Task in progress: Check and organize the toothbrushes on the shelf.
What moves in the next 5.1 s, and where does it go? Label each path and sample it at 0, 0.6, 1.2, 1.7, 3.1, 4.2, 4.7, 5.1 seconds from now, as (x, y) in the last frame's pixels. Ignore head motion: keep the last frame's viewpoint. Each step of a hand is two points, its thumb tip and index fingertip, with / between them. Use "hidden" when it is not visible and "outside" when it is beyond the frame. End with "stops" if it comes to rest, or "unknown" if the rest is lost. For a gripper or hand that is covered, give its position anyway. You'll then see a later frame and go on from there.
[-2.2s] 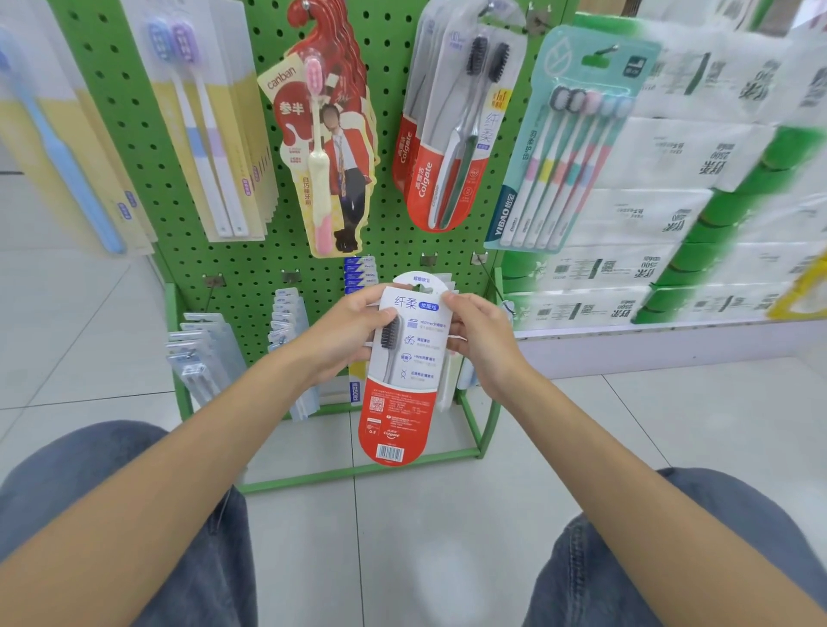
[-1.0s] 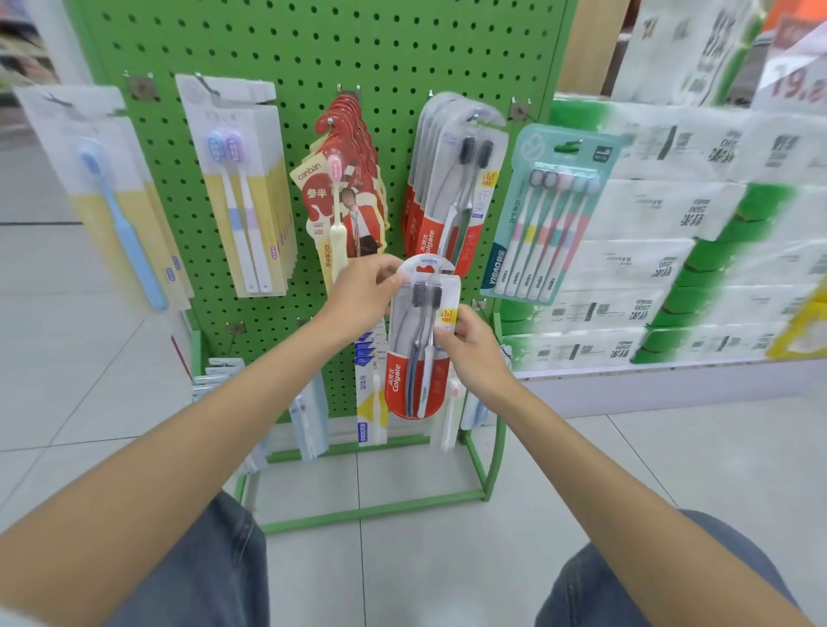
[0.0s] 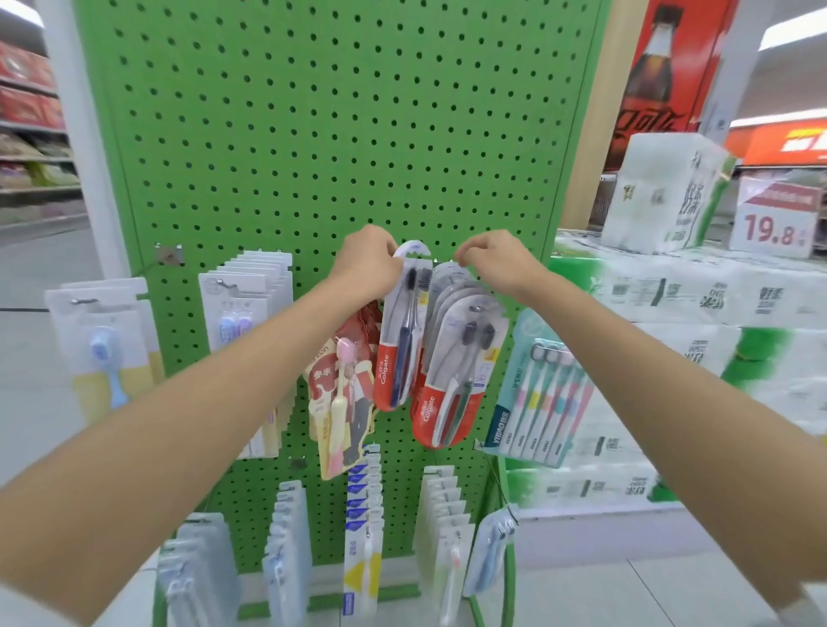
red and white Colgate toothbrush twin pack: (402, 327) (409, 336) (421, 335) hidden hidden hidden hidden hidden
red and white Colgate toothbrush twin pack: hidden hidden hidden hidden (380, 395) (383, 581) (374, 574) (388, 580)
left hand: (386, 264)/(393, 274) (413, 283)/(418, 286) (444, 282)/(445, 292) (442, 284)/(442, 284) (393, 313)/(395, 310) (358, 504)/(371, 494) (342, 504)/(353, 496) (359, 507)/(372, 484)
right hand: (472, 252)/(455, 257) (456, 264)/(449, 281) (467, 274)/(461, 278) (471, 276)/(463, 281) (426, 316)/(428, 291) (397, 514)/(375, 536) (401, 625)/outside outside

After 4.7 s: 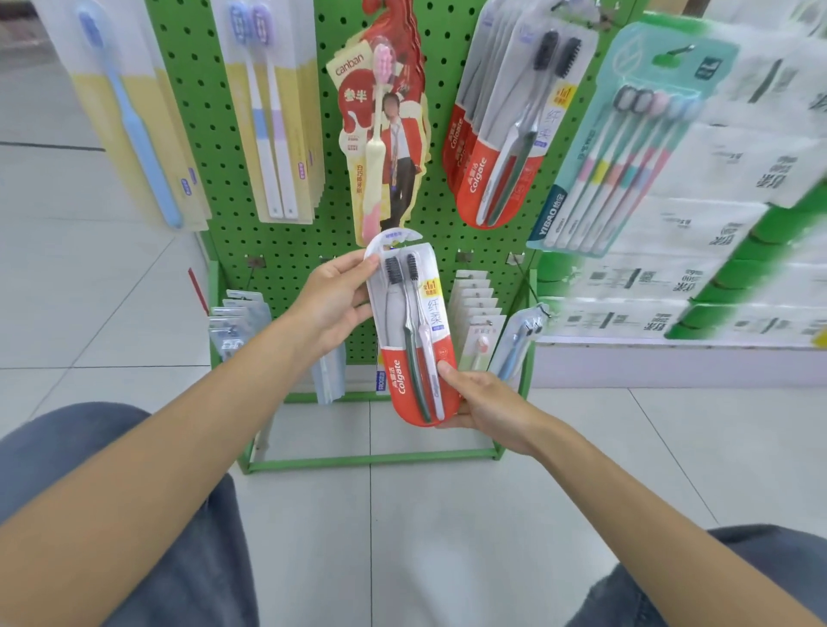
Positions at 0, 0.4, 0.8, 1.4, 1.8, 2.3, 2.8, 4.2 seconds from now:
red and white Colgate toothbrush twin pack: (412, 328) (426, 335) (425, 346) (429, 343) (434, 360) (441, 368) (460, 347) (445, 54)
left hand: (381, 264)/(391, 259) (400, 264)/(411, 251) (436, 316)/(416, 274) (412, 303)/(430, 288) (427, 319)/(446, 305) (429, 325)/(450, 313) (449, 311)/(451, 294) outside
right hand: (437, 368)/(418, 393) (437, 419)/(426, 411) (438, 419)/(440, 344) (429, 412)/(426, 383) (457, 350)/(457, 340) (485, 310)/(480, 313) (425, 344)/(467, 294) outside

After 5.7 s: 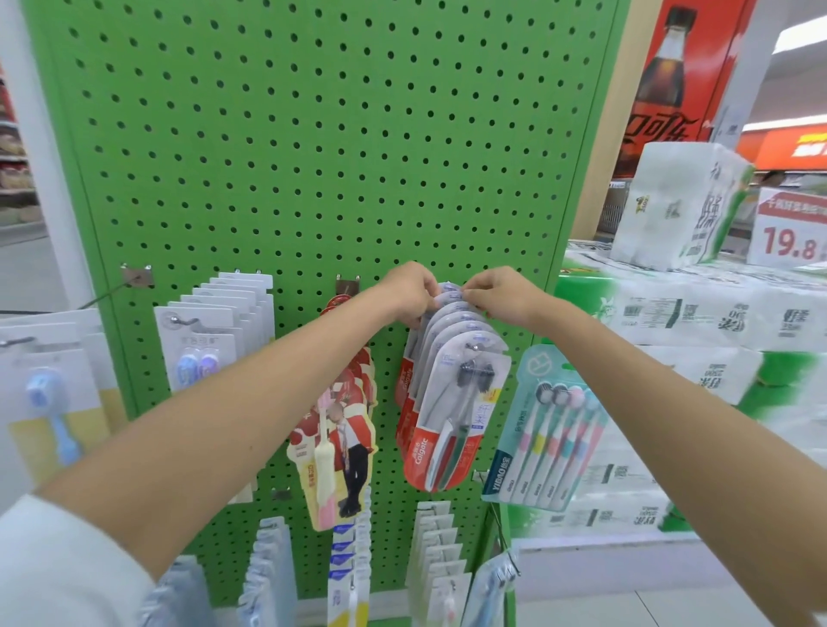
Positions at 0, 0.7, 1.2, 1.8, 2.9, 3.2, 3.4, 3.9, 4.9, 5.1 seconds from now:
red and white Colgate toothbrush twin pack: hidden (413, 355) (402, 367) (382, 431) outside outside outside outside outside outside
left hand: (437, 304)/(438, 308) (427, 292)/(424, 294) (400, 298)/(395, 302) (386, 332)/(366, 344) (338, 531)/(353, 520) (320, 544)/(337, 533) (308, 559)/(323, 552) (279, 557)/(290, 552) (318, 605)/(330, 571) (330, 616)/(347, 586)
right hand: (465, 294)/(457, 299) (463, 295)/(459, 305) (464, 282)/(454, 281) (432, 313)/(419, 308) (376, 523)/(367, 516) (358, 565)/(344, 598) (357, 619)/outside outside outside outside

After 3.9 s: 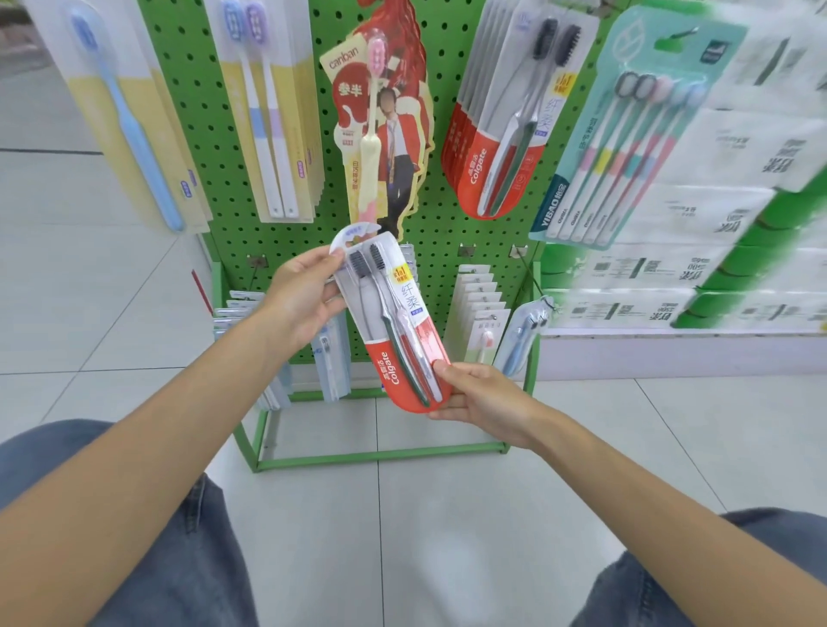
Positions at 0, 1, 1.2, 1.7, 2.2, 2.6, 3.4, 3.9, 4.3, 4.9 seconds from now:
red and white Colgate toothbrush twin pack: (392, 321) (411, 343) (418, 354) (422, 374) (428, 354) (431, 360) (439, 260) (431, 73) (445, 45) (450, 63)
left hand: (346, 256)/(356, 254) (384, 298)/(390, 280) (395, 306)/(408, 288) (409, 320)/(429, 304) (411, 306)/(410, 291) (401, 293)/(402, 276) (428, 192)/(429, 199) outside outside outside/(439, 1)
right hand: (435, 366)/(416, 378) (430, 412)/(430, 382) (432, 392)/(434, 375) (451, 301)/(457, 315) (409, 331)/(430, 292) (446, 314)/(431, 300) (509, 185)/(496, 168) outside outside outside

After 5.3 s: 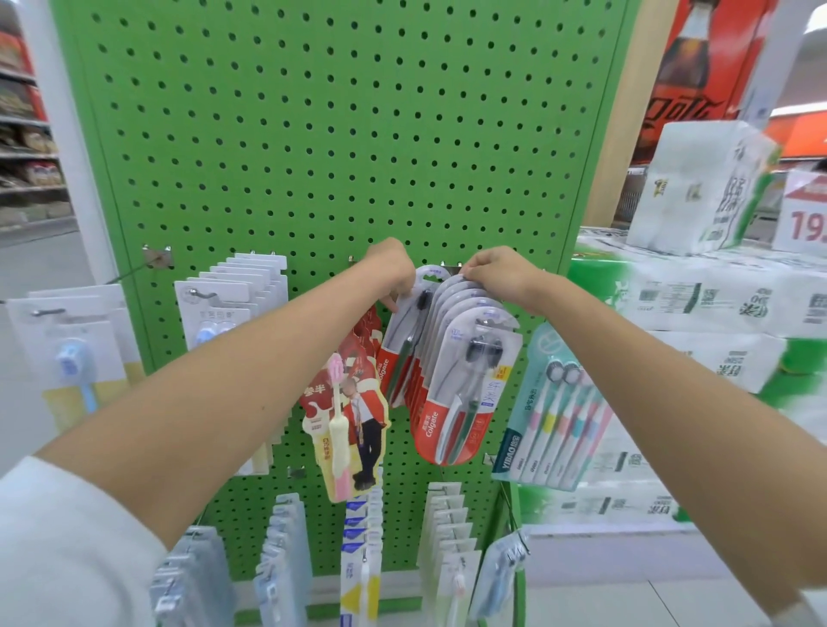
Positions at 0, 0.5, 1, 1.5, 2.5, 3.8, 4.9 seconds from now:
red and white Colgate toothbrush twin pack: (406, 336) (411, 335) (424, 346) hidden hidden hidden hidden
teal five-toothbrush pack: (552, 408) (552, 408) (552, 408) (552, 408) (569, 408) outside outside
left hand: (402, 292)/(400, 283) (417, 288)/(412, 285) (441, 294)/(449, 296) (442, 257)/(454, 266) (577, 319)/(572, 325) (359, 543)/(372, 541) (372, 592)/(387, 589)
right hand: (470, 274)/(461, 285) (474, 276)/(464, 285) (477, 274)/(471, 285) (515, 269)/(500, 273) (620, 339)/(616, 334) (412, 570)/(402, 576) outside

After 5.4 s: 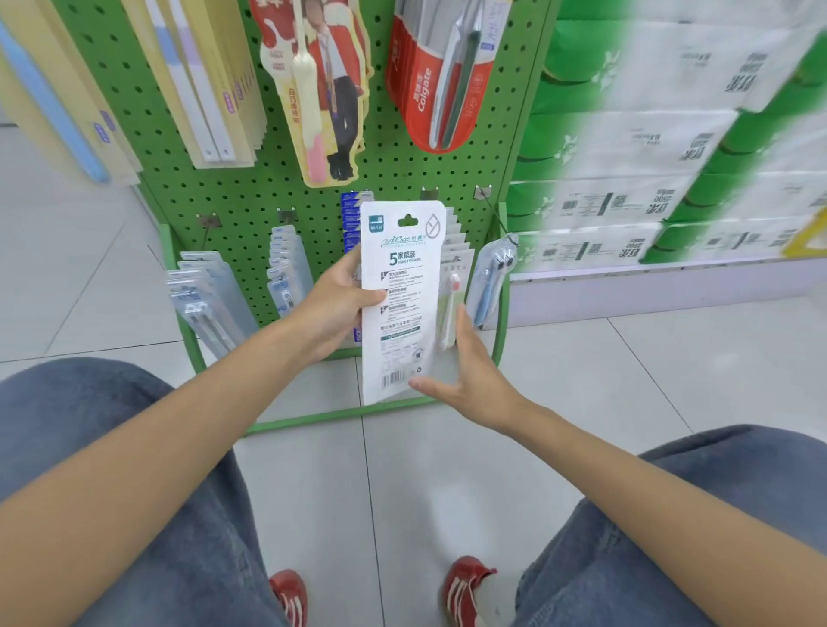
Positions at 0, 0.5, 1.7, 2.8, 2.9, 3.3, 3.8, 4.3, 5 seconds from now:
teal five-toothbrush pack: (402, 303) (393, 316) (398, 294) (472, 254) (490, 239) (577, 107) (584, 56) (580, 67) (578, 47)
left hand: (384, 299)/(392, 255) (365, 302)/(383, 282) (369, 286)/(385, 273) (450, 231)/(450, 235) (468, 213)/(470, 210) (539, 92)/(544, 68) (539, 33)/(542, 23) (538, 50)/(523, 28) (477, 168)/(483, 165)
right hand: (408, 382)/(448, 301) (424, 383)/(417, 370) (437, 279)/(451, 241) (490, 276)/(480, 262) (506, 255)/(496, 247) (600, 123)/(590, 120) (605, 66)/(597, 72) (609, 63)/(592, 73) (564, 170)/(564, 160)

